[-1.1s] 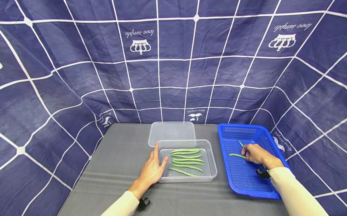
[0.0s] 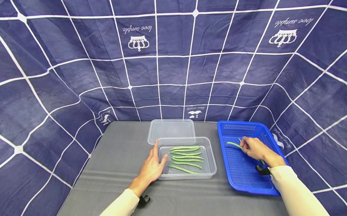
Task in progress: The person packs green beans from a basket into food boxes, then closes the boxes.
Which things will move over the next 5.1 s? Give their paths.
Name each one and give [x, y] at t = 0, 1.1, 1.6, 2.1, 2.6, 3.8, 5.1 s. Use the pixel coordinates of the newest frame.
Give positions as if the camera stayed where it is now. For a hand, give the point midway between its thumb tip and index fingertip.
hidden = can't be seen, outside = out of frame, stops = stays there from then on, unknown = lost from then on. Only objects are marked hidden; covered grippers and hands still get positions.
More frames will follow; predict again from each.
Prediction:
green bean: [241, 147] [218, 144] [203, 149] [191, 157] [186, 164] [187, 161] [187, 161]
right hand: [243, 151] [219, 147] [203, 153] [190, 160] [186, 166] [191, 162] [223, 144]

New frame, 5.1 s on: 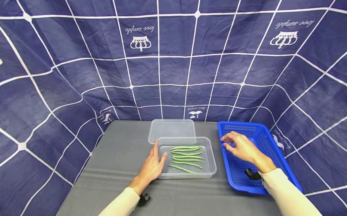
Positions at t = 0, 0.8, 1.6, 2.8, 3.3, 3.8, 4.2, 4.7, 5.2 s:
green bean: [252, 151] [252, 151] [250, 151] [249, 150] [247, 150] [244, 149] [242, 148] [238, 148] [232, 147]
right hand: [223, 144] [242, 147] [246, 149] [245, 148] [244, 148] [240, 147] [238, 147] [234, 146] [229, 145]

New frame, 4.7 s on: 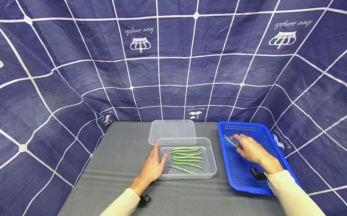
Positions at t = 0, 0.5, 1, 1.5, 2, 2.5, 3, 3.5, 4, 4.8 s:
green bean: [238, 148] [232, 147] [226, 148] [219, 149] [211, 150] [204, 151] [196, 154] [192, 158] [190, 161] [185, 166]
right hand: [234, 146] [228, 145] [223, 147] [216, 149] [209, 151] [202, 152] [195, 155] [190, 159] stops

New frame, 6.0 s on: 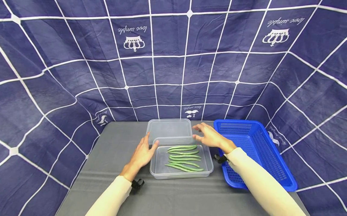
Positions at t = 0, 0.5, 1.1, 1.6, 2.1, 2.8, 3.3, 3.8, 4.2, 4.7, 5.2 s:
clear plastic lid: [169, 131] [169, 131] [170, 130] [170, 130] [172, 127] [172, 121] [173, 120] [173, 119] [177, 118] [178, 120] [180, 126]
left hand: [150, 137] [149, 132] [151, 132] [154, 133] [155, 132] [151, 127] [149, 125] [148, 124] [150, 123] [149, 128] [149, 135]
right hand: [191, 133] [188, 129] [186, 130] [187, 130] [189, 125] [192, 122] [195, 121] [198, 117] [203, 115] [208, 117] [211, 125]

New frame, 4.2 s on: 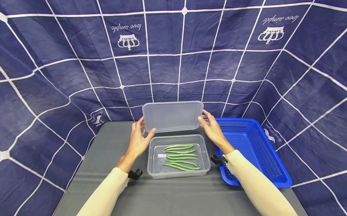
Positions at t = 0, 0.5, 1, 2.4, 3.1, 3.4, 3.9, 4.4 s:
clear plastic lid: [173, 117] [174, 120] [176, 126] [178, 146] [178, 153] stops
left hand: [146, 123] [145, 128] [145, 135] [149, 159] [150, 167] [151, 170] stops
right hand: [200, 114] [204, 116] [207, 124] [207, 149] [206, 158] [206, 160] [204, 160] [203, 160]

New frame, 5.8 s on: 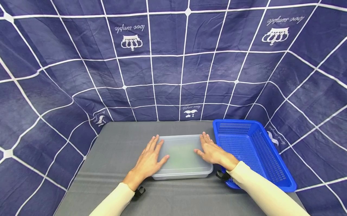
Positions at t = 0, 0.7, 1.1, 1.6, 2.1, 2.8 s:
right hand: [197, 144] [197, 144] [197, 148] [198, 154] stops

